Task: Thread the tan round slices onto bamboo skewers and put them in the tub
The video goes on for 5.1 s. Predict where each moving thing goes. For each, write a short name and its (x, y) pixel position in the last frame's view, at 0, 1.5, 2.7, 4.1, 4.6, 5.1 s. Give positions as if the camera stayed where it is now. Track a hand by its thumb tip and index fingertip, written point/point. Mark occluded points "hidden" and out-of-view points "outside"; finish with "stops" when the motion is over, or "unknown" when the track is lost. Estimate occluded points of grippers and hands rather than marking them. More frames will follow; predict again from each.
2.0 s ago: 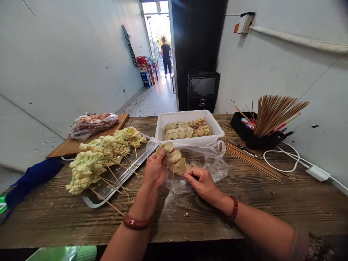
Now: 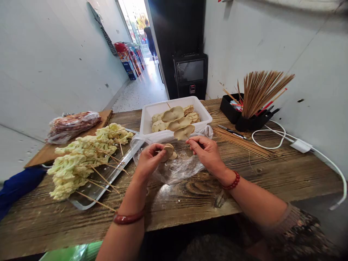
bamboo skewer loaded with tan slices: (179, 123) (176, 127) (175, 129) (174, 156) stops
small tan round slice: hidden (165, 148) (161, 147) (152, 145) stops
tan oval slice: (170, 152) (175, 176) stops
left hand: (168, 151)/(165, 150) (176, 157)/(178, 159) (161, 148)/(161, 143) (152, 144)/(152, 143) (151, 144)/(151, 143) (154, 144)/(153, 144)
right hand: (189, 141)/(186, 144) (187, 144)/(185, 148) (186, 145)/(183, 148) (191, 166)/(190, 172) stops

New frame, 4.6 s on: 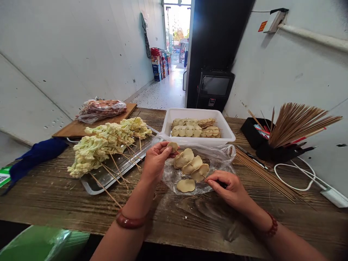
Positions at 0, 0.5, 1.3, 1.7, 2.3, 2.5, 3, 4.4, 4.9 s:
left hand: (175, 146)/(173, 145) (177, 147)/(175, 146) (176, 147)/(173, 144) (178, 148)/(175, 145) (176, 148)/(175, 147) (176, 148)/(175, 146) (177, 150)/(176, 146) (176, 152)/(177, 154) (178, 154)/(177, 156)

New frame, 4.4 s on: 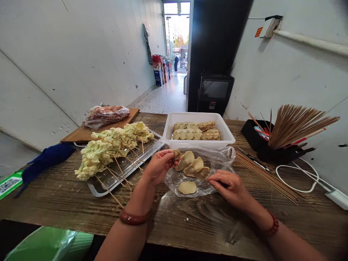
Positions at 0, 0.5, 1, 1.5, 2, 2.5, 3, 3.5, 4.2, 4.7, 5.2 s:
bamboo skewer loaded with tan slices: (194, 167) (193, 167) (193, 167) (192, 167) (191, 166) (190, 164) (186, 162) (188, 154) (190, 155) (191, 155) (189, 157)
small tan round slice: (177, 154) (177, 155) (178, 154) (178, 155) (180, 152) (178, 152) (174, 149) (178, 140) (180, 139) (181, 139) (177, 143)
left hand: (178, 155)/(178, 156) (179, 156)/(179, 158) (179, 155)/(181, 157) (180, 157)/(181, 160) (180, 152)/(184, 152) (181, 153)/(179, 150) (177, 149)/(176, 147) (195, 161)/(195, 158) (201, 166)/(199, 158) (202, 167)/(200, 159) (192, 157)/(191, 155)
right hand: (211, 181)/(207, 185) (210, 181)/(207, 185) (209, 181)/(207, 187) (207, 182)/(206, 188) (206, 180)/(203, 185) (204, 180)/(201, 185) (201, 182)/(200, 187) (200, 177)/(198, 181) (201, 176)/(199, 182) (201, 176)/(200, 181) (199, 179)/(198, 184)

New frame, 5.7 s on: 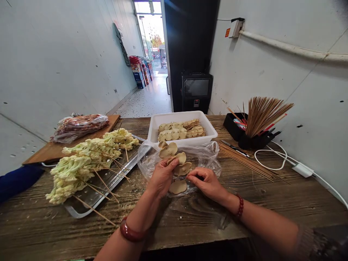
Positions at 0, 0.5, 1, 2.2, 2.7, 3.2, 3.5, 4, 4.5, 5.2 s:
bamboo skewer loaded with tan slices: (176, 159) (180, 155) (179, 156) (176, 162) (173, 165) (174, 165) (173, 164) (174, 165) (173, 166) (175, 162)
small tan round slice: (163, 145) (168, 141) (167, 140) (163, 147) (159, 151) (160, 152) (159, 152) (160, 153) (160, 154) (163, 149)
left hand: (181, 159)/(181, 158) (181, 161)/(182, 159) (173, 156)/(175, 153) (167, 153)/(167, 149) (160, 151)/(157, 148) (162, 151)/(159, 149) (160, 150)/(157, 151) (162, 150)/(159, 151) (163, 152)/(160, 153) (153, 147)/(167, 148)

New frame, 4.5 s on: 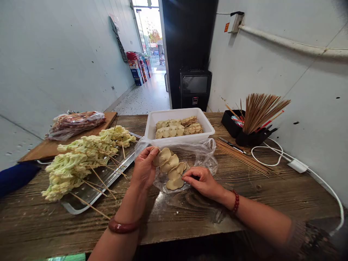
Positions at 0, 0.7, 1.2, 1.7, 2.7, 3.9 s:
bamboo skewer loaded with tan slices: (170, 163) (172, 159) (168, 156) (179, 119) (169, 123) (170, 124)
small tan round slice: (156, 152) (159, 147) (155, 145) (167, 109) hidden hidden
left hand: (159, 149)/(157, 150) (149, 145)/(163, 145) (144, 143)/(158, 144) (152, 147)/(160, 147) (158, 149)/(163, 150) (165, 154)/(167, 151)
right hand: (183, 178)/(183, 183) (185, 174)/(185, 178) (188, 176)/(187, 179) (205, 139)/(202, 141) (187, 120)/(185, 122) (187, 166)/(179, 163)

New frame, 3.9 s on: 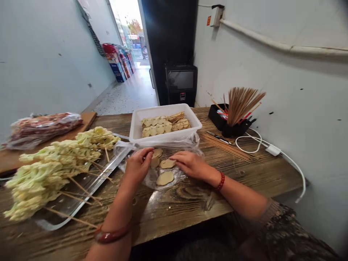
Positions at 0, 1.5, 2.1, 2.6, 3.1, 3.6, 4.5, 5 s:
bare bamboo skewer: hidden hidden (197, 175) (198, 174) (197, 173) (197, 178) (196, 183) (197, 183)
tan round slice: (167, 164) (167, 164) (167, 164) (171, 163) (169, 161) (159, 153) stops
left hand: (154, 153)/(156, 150) (156, 155)/(161, 156) (160, 157)/(162, 155) (168, 166)/(169, 162) (164, 159)/(165, 161) (161, 155)/(157, 150) stops

